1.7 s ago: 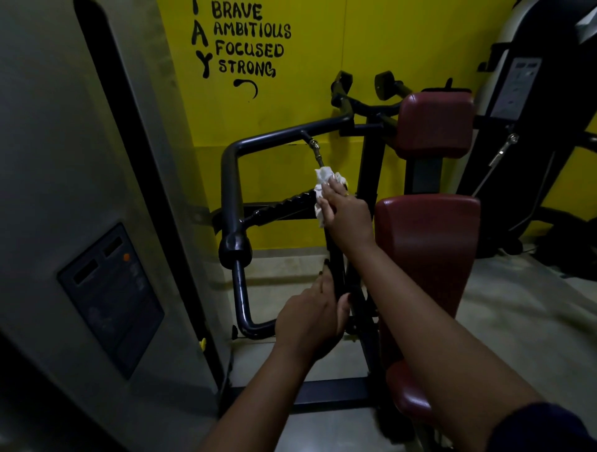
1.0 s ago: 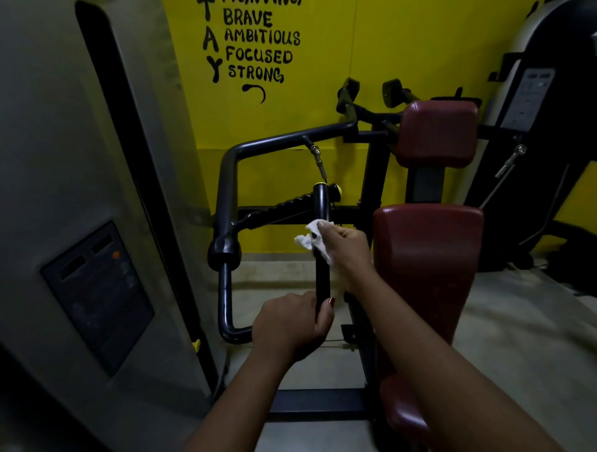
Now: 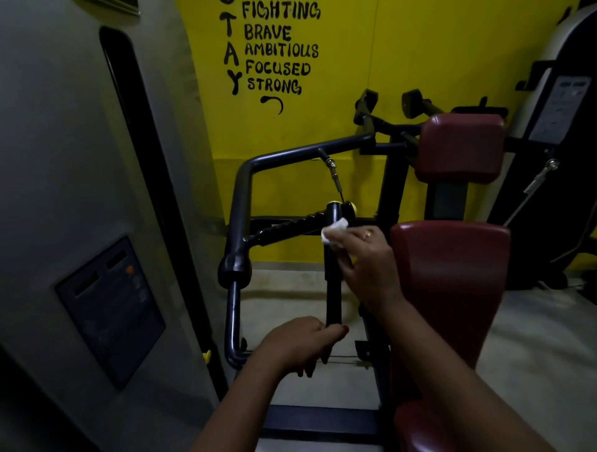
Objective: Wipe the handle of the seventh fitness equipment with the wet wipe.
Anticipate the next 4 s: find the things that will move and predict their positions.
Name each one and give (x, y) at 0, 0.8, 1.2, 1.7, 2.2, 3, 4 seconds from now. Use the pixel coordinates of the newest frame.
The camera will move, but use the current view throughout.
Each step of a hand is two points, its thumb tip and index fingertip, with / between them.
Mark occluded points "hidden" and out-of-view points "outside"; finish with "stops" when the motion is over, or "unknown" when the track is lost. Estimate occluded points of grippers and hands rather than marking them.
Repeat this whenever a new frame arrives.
white wet wipe: (334, 231) (329, 258) (338, 251) (318, 248) (338, 208) (321, 210) (343, 231)
left hand: (346, 326)/(325, 359) (344, 322)/(330, 346) (337, 284)/(336, 301) (336, 286)/(330, 304) (335, 285)/(332, 309) (338, 285)/(335, 316) (339, 283)/(329, 320)
right hand: (334, 249)/(327, 231) (334, 276)/(326, 263) (344, 262)/(338, 245) (326, 242)/(315, 236) (346, 215)/(343, 199) (327, 209)/(318, 207) (338, 244)/(333, 229)

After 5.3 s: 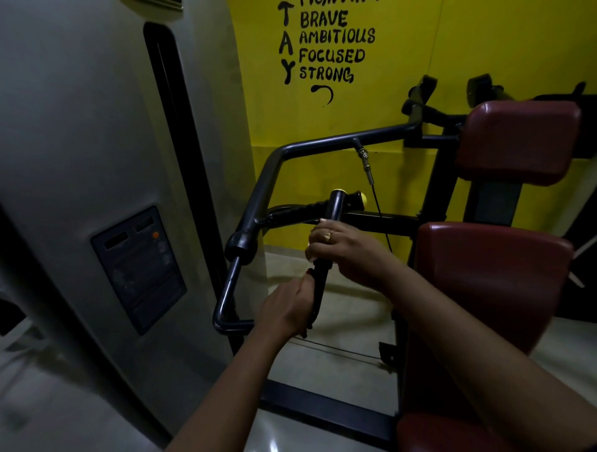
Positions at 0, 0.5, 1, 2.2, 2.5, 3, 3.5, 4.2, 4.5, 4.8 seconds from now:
white wet wipe: (311, 250) (321, 228) (344, 230) (282, 218) (247, 213) (261, 203) (269, 238) (263, 233) (267, 204) (268, 210)
left hand: (312, 271)/(315, 300) (313, 272)/(315, 301) (314, 267)/(313, 302) (257, 242)/(270, 241) (235, 228)/(238, 219) (247, 224)/(245, 219) (243, 212)/(244, 199) (247, 218)/(257, 200) (249, 214)/(259, 206) (249, 217)/(261, 214)
right hand: (324, 249)/(314, 250) (345, 231)/(323, 228) (337, 241)/(341, 224) (287, 238)/(277, 225) (245, 227)/(247, 222) (247, 213)/(255, 214) (269, 238)/(259, 238) (263, 235)/(256, 231) (267, 209)/(265, 207) (272, 217)/(273, 217)

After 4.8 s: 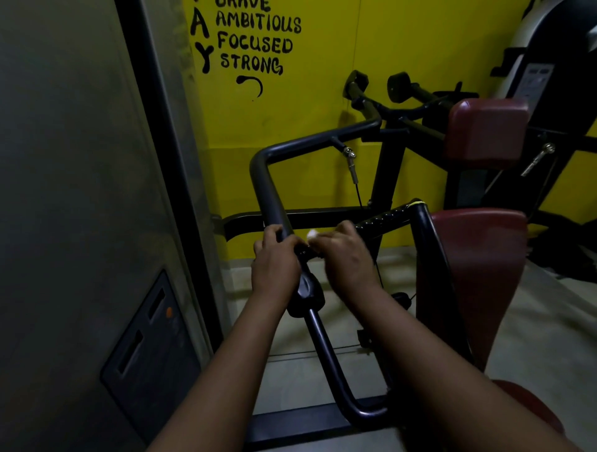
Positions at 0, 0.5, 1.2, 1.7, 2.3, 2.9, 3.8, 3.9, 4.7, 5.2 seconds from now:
white wet wipe: (312, 236) (329, 231) (322, 260) (353, 255) (357, 236) (328, 229) (356, 217) (342, 226) (341, 236) (359, 240)
left hand: (290, 249)/(300, 243) (296, 254)/(315, 233) (302, 251)/(313, 234) (304, 250)/(317, 232) (302, 252)/(317, 236) (301, 252)/(314, 238) (302, 251)/(319, 230) (309, 248)/(324, 230) (325, 238)/(323, 233) (322, 240)/(321, 231)
right hand: (323, 244)/(321, 243) (331, 266)/(328, 239) (327, 262)/(325, 248) (349, 255)/(350, 245) (362, 243)/(363, 235) (334, 239)/(325, 229) (360, 238)/(354, 222) (347, 258)/(343, 237) (342, 259)/(337, 249) (363, 244)/(368, 239)

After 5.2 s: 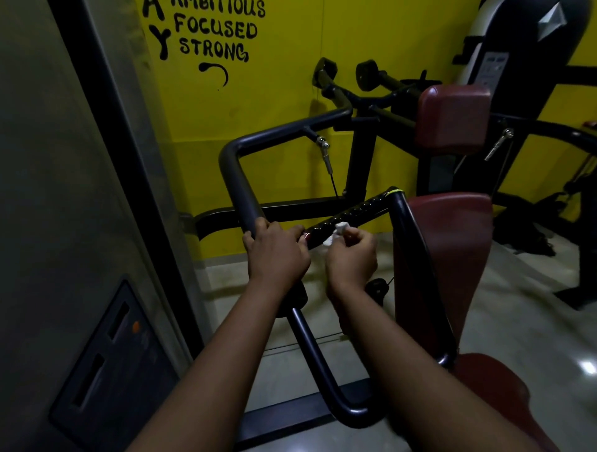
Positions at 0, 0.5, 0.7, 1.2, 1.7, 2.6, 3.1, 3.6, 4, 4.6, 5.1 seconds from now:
white wet wipe: (338, 232) (342, 247) (326, 248) (342, 214) (316, 221) (369, 196) (351, 210) (355, 229) (342, 246) (338, 204) (338, 216)
left hand: (300, 234)/(299, 225) (301, 244)/(318, 209) (313, 231)/(318, 213) (313, 227)/(308, 232) (309, 227)/(311, 211) (309, 229)/(313, 218) (318, 222)/(322, 214) (317, 223)/(322, 211) (317, 224)/(321, 210) (325, 226)/(325, 211) (320, 228)/(316, 219)
right hand: (343, 236)/(347, 231) (347, 243)/(345, 231) (336, 244)/(335, 237) (343, 230)/(340, 220) (333, 227)/(325, 221) (352, 226)/(354, 215) (349, 232)/(354, 211) (353, 235)/(363, 219) (343, 243)/(342, 228) (344, 206)/(338, 203) (344, 219)/(337, 216)

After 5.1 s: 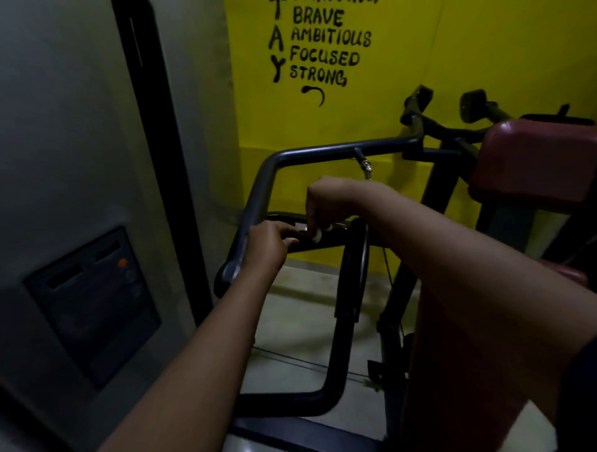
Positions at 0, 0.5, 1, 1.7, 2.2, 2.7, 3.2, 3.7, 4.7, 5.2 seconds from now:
white wet wipe: (311, 231) (328, 225) (324, 227) (321, 235) (345, 223) (345, 216) (353, 215) (366, 212) (361, 216) (371, 214)
left hand: (293, 238)/(297, 230) (292, 240)/(291, 230) (301, 243)/(298, 230) (299, 245)/(298, 233) (313, 240)/(315, 232) (308, 240)/(307, 232) (327, 240)/(329, 233) (330, 238)/(335, 233) (331, 240)/(342, 228) (348, 237)/(355, 226)
right hand: (314, 235)/(311, 231) (329, 223)/(321, 225) (334, 236)/(324, 241) (335, 229)/(325, 233) (356, 227)/(346, 230) (349, 217)/(347, 227) (361, 215)/(347, 220) (361, 242)/(351, 239) (369, 212)/(359, 220) (389, 219)/(380, 206)

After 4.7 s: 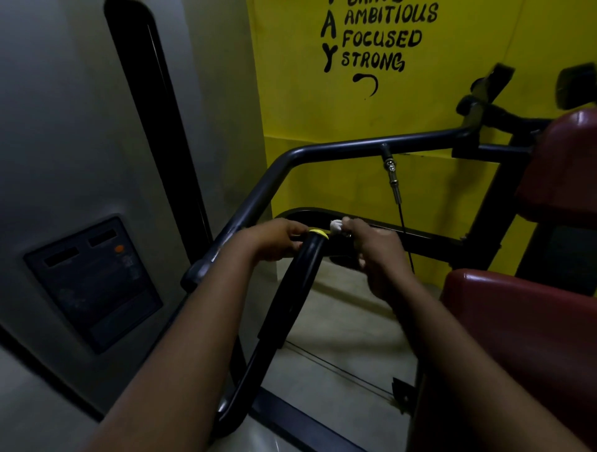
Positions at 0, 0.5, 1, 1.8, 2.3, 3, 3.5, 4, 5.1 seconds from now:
white wet wipe: (337, 226) (345, 226) (338, 229) (360, 239) (335, 228) (354, 234) (537, 354) hidden hidden
left hand: (303, 250)/(321, 237) (319, 248)/(334, 237) (321, 248)/(332, 242) (328, 246)/(321, 229) (316, 199)/(324, 222) (346, 238)/(358, 225) (531, 348)/(526, 346) unknown
right hand: (346, 223)/(336, 230) (365, 233)/(358, 217) (355, 230)/(341, 225) (355, 243)/(349, 236) (339, 240)/(333, 229) (363, 239)/(354, 233) (544, 357)/(529, 352) unknown

